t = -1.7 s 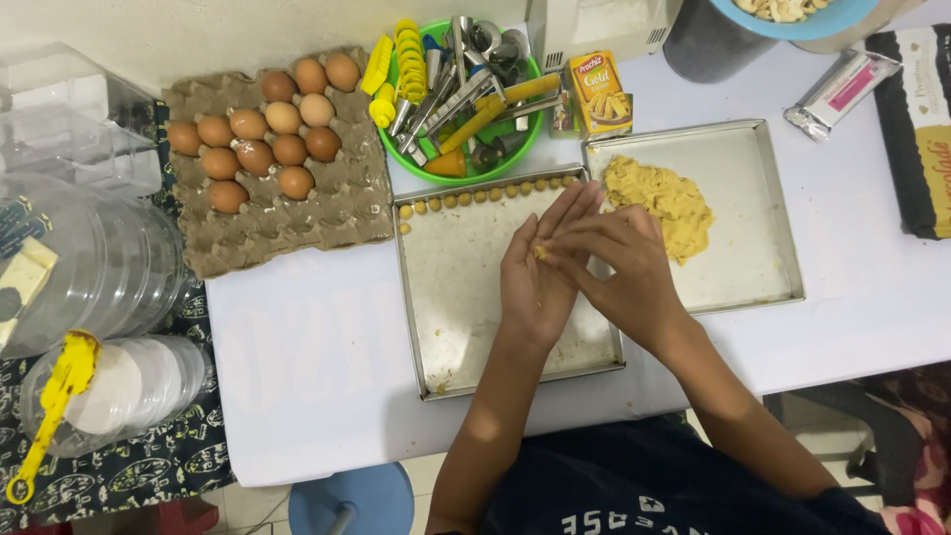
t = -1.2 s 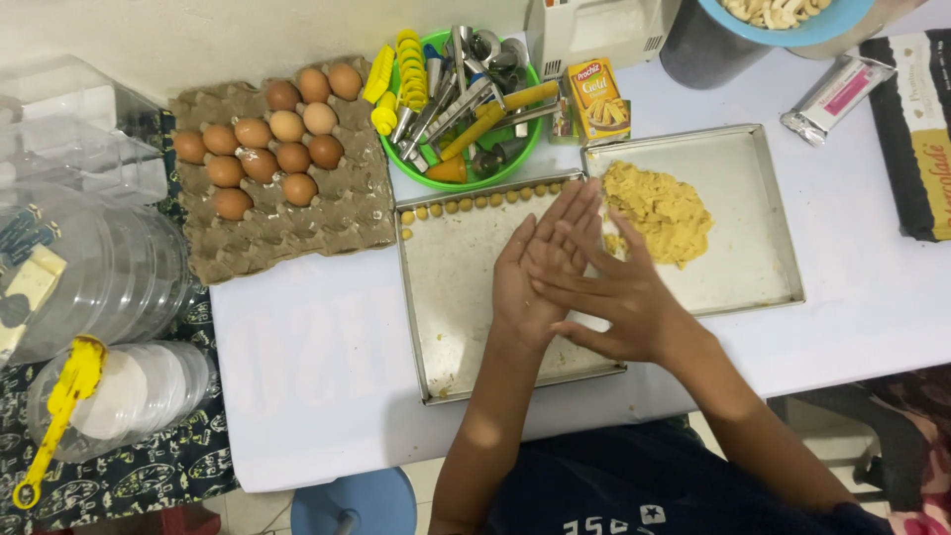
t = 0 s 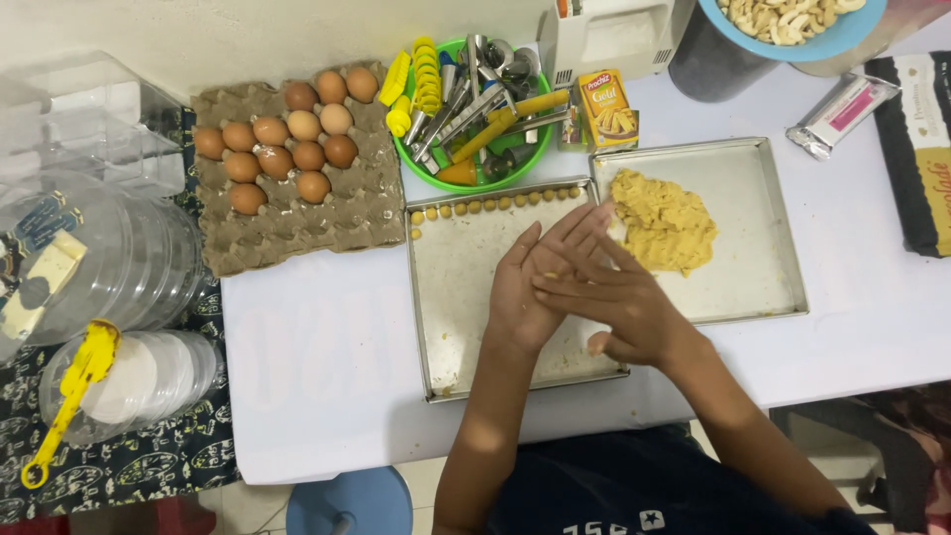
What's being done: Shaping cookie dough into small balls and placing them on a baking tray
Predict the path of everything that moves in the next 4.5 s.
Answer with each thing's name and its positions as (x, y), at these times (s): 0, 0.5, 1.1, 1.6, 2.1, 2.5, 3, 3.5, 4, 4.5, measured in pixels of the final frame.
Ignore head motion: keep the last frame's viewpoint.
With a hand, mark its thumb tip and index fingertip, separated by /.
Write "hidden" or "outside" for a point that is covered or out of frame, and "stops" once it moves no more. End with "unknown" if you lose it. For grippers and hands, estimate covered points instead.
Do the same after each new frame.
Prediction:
small yellow dough ball: (551, 275) (550, 276) (547, 277) (550, 287) (546, 285) (542, 284) (544, 285) (537, 284) (532, 282) (525, 288)
left hand: (539, 222)/(590, 203) (541, 222)/(591, 205) (535, 229)/(584, 208) (536, 230)/(584, 205) (543, 226)/(588, 204) (543, 228)/(593, 203) (547, 229)/(596, 204) (541, 229)/(588, 201) (530, 230)/(571, 201) (519, 235)/(557, 210)
right hand: (591, 363)/(535, 296) (570, 363)/(520, 284) (593, 364)/(535, 309) (593, 335)/(554, 283) (546, 343)/(525, 284) (555, 294)/(566, 295) (555, 284)/(554, 275) (537, 351)/(525, 306) (546, 297)/(548, 265) (529, 299)/(529, 282)

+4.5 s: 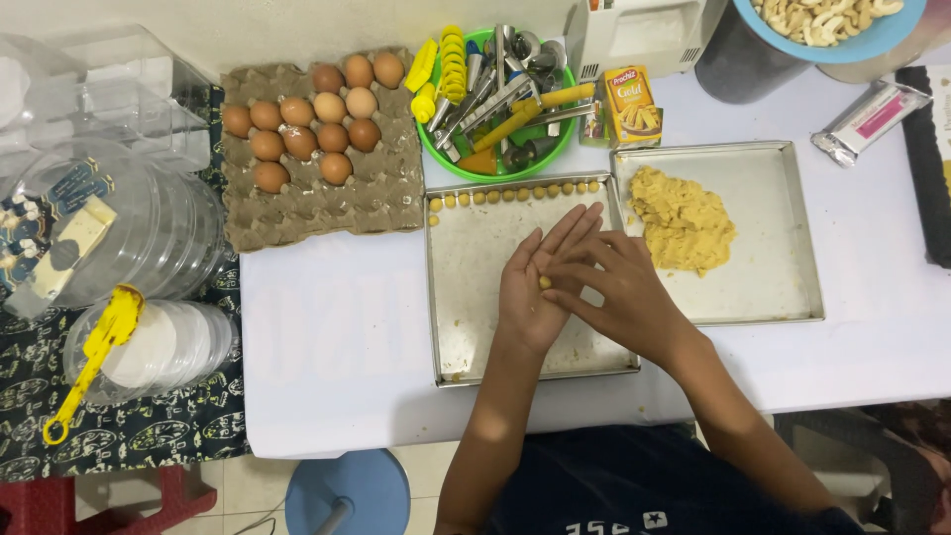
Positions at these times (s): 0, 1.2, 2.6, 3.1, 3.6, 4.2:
small yellow dough ball: (545, 282) (445, 212) stops
left hand: (540, 230)/(580, 207) (493, 280)/(513, 255) (507, 235)/(531, 207) (511, 231)/(534, 201) (512, 227)/(536, 199) (512, 220)/(536, 188)
right hand: (548, 293)/(550, 276) (451, 217)/(451, 208) (681, 218)/(694, 190) (680, 213)/(696, 200) (689, 221)/(699, 206) (714, 218)/(714, 222)

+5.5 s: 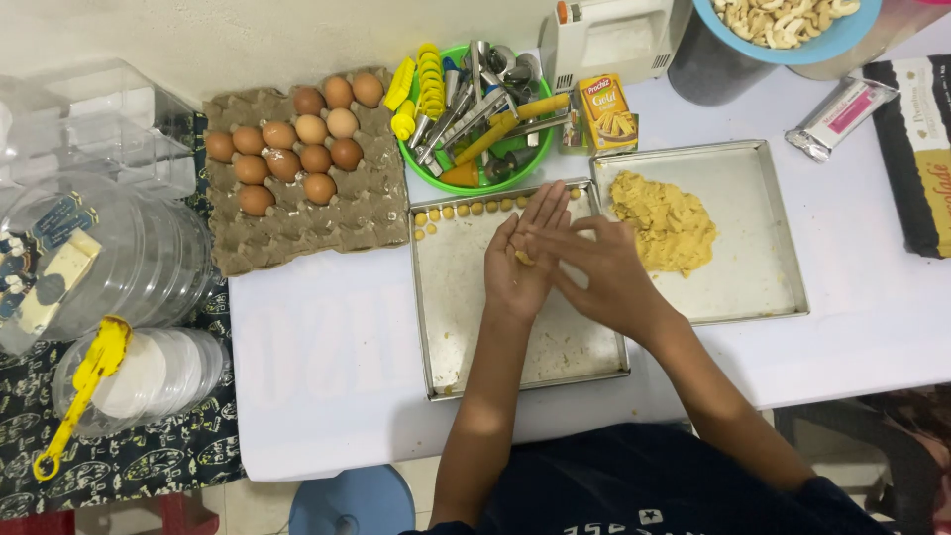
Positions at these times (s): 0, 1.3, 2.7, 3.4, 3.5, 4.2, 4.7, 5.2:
right hand: (543, 270)/(528, 247) (546, 290)/(535, 243) (538, 317)/(513, 269) (537, 343)/(510, 286) (536, 305)/(517, 253) (542, 300)/(518, 238) (550, 279)/(530, 238) (539, 260)/(541, 241)

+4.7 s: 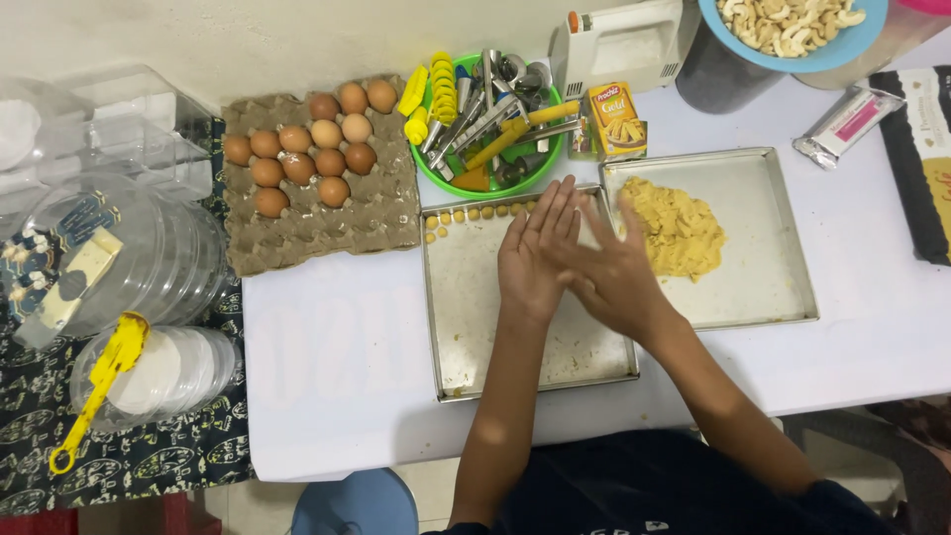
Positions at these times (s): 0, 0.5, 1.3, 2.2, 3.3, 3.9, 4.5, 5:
small yellow dough ball: hidden (541, 257) (460, 229) hidden (455, 233) stops
left hand: (523, 211)/(556, 181) (515, 213)/(547, 185) (497, 284)/(514, 260) (493, 282)/(508, 260) (503, 278)/(518, 253) (504, 275)/(520, 251) (509, 272)/(523, 249) (513, 272)/(528, 248)
right hand: (560, 284)/(540, 245) (548, 266)/(551, 248) (463, 236)/(460, 230) (455, 237)/(451, 233) (678, 188)/(685, 156) (675, 222)/(682, 198) (682, 225)/(689, 218) (693, 212)/(694, 210)

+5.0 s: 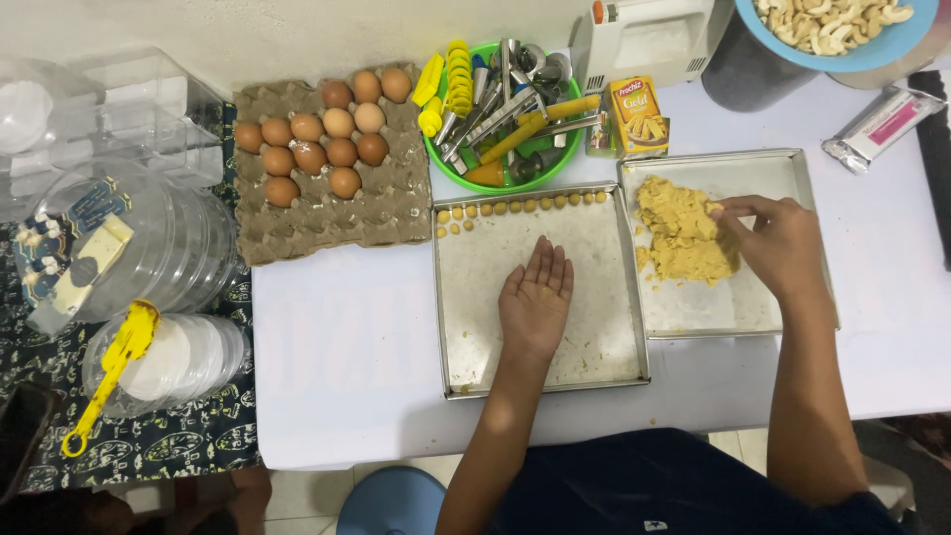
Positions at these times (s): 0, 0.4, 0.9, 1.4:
small yellow dough ball: (713, 210) (702, 201) (565, 263) (556, 272)
left hand: (526, 266)/(543, 242) (533, 258)/(550, 234) (551, 239)/(577, 209) (555, 235)/(580, 209)
right hand: (715, 211)/(716, 209) (707, 206)/(714, 201) (577, 271)/(576, 256) (572, 277)/(567, 270)

